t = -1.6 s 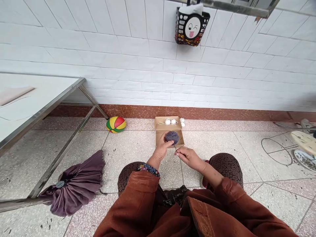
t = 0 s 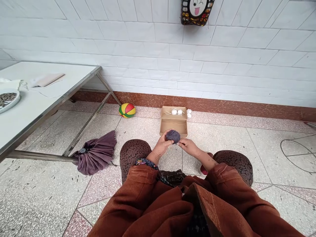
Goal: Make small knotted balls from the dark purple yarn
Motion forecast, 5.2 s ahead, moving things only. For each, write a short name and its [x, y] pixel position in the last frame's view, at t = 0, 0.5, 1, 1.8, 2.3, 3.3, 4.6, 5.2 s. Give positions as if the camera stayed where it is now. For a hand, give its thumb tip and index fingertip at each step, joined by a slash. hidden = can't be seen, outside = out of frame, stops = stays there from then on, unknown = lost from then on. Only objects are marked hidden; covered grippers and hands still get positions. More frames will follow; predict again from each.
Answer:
dark purple yarn ball: [173, 137] [177, 140] [172, 135] [172, 128] [174, 126] [170, 124] [180, 135] [169, 121]
left hand: [174, 142]/[174, 129] [177, 147]/[177, 130] [174, 140]/[173, 128] [171, 131]/[173, 121] [176, 133]/[175, 119] [171, 128]/[170, 118] [177, 138]/[182, 124] [170, 124]/[168, 116]
right hand: [177, 144]/[177, 146] [179, 135]/[177, 136] [176, 143]/[175, 145] [178, 132]/[178, 135] [178, 127]/[177, 129] [178, 131]/[177, 133] [183, 123]/[182, 127] [178, 134]/[177, 136]

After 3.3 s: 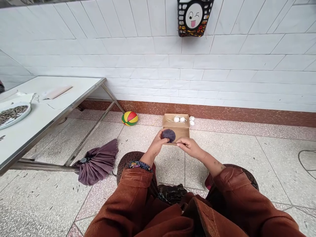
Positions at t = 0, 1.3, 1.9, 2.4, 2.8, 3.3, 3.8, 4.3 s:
dark purple yarn ball: [168, 136] [179, 149] [168, 133] [178, 144] [167, 133] [180, 147] [170, 134] [179, 145]
left hand: [170, 140]/[169, 129] [176, 153]/[181, 136] [169, 135]/[168, 127] [175, 147]/[180, 133] [169, 135]/[167, 127] [176, 148]/[182, 136] [173, 138]/[170, 128] [176, 149]/[182, 135]
right hand: [177, 145]/[175, 146] [182, 135]/[182, 139] [177, 148]/[176, 150] [182, 137]/[182, 141] [176, 148]/[175, 150] [183, 136]/[183, 140] [176, 147]/[176, 150] [183, 136]/[182, 140]

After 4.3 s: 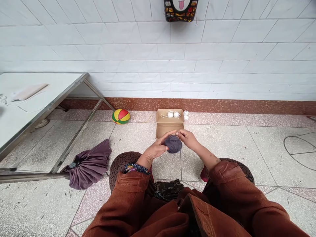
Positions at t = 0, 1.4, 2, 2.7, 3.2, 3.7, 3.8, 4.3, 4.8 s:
dark purple yarn ball: [173, 144] [167, 137] [174, 147] [164, 135] [175, 148] [162, 133] [163, 135] [172, 143] [166, 136]
left hand: [170, 148]/[175, 133] [166, 140]/[168, 132] [175, 152]/[178, 135] [165, 138]/[163, 130] [175, 153]/[178, 136] [164, 134]/[162, 127] [166, 137]/[163, 129] [171, 147]/[175, 133] unknown
right hand: [176, 133]/[176, 137] [173, 140]/[174, 143] [176, 135]/[175, 137] [170, 146]/[171, 148] [176, 135]/[175, 138] [171, 142]/[171, 144] [170, 145]/[170, 147] [176, 135]/[175, 138] [168, 142]/[166, 143]

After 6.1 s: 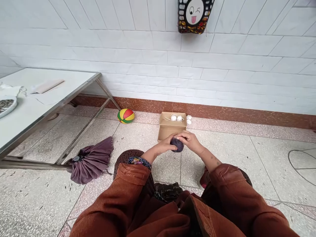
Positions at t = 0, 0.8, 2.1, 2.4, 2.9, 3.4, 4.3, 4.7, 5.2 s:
dark purple yarn ball: [177, 145] [168, 136] [176, 144] [175, 140] [169, 135] [178, 144] [179, 147] [171, 131] [174, 139]

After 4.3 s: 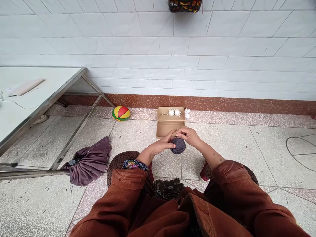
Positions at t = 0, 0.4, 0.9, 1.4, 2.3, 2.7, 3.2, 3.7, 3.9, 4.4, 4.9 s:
dark purple yarn ball: [178, 145] [168, 129] [171, 138] [176, 139] [179, 144] [167, 129] [176, 144] [169, 131] [167, 133] [175, 138] [167, 132]
left hand: [175, 146]/[179, 130] [167, 131]/[169, 124] [174, 139]/[174, 133] [175, 141]/[177, 128] [177, 145]/[179, 128] [167, 130]/[168, 125] [176, 146]/[177, 128] [168, 132]/[170, 125] [170, 133]/[169, 128] [171, 138]/[175, 126] [169, 133]/[167, 126]

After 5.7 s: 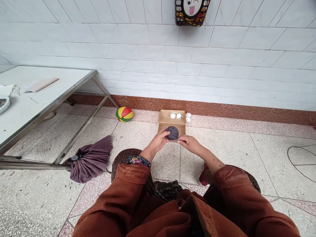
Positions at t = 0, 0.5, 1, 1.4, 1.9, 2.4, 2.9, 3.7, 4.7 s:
dark purple yarn ball: [172, 133] [179, 147] [169, 134] [177, 148] [171, 134] [174, 139] [178, 146] [169, 134] [171, 134]
left hand: [171, 133]/[173, 129] [178, 146]/[182, 133] [170, 135]/[171, 130] [174, 149]/[181, 135] [168, 137]/[172, 128] [174, 141]/[176, 134] [176, 148]/[181, 136] [170, 136]/[171, 130] [171, 136]/[173, 129]
right hand: [177, 141]/[177, 144] [179, 136]/[178, 138] [175, 144]/[175, 146] [175, 136]/[175, 138] [176, 135]/[176, 138] [175, 137]/[174, 140] [174, 136]/[174, 138] [175, 140]/[176, 142] [177, 134]/[176, 136]

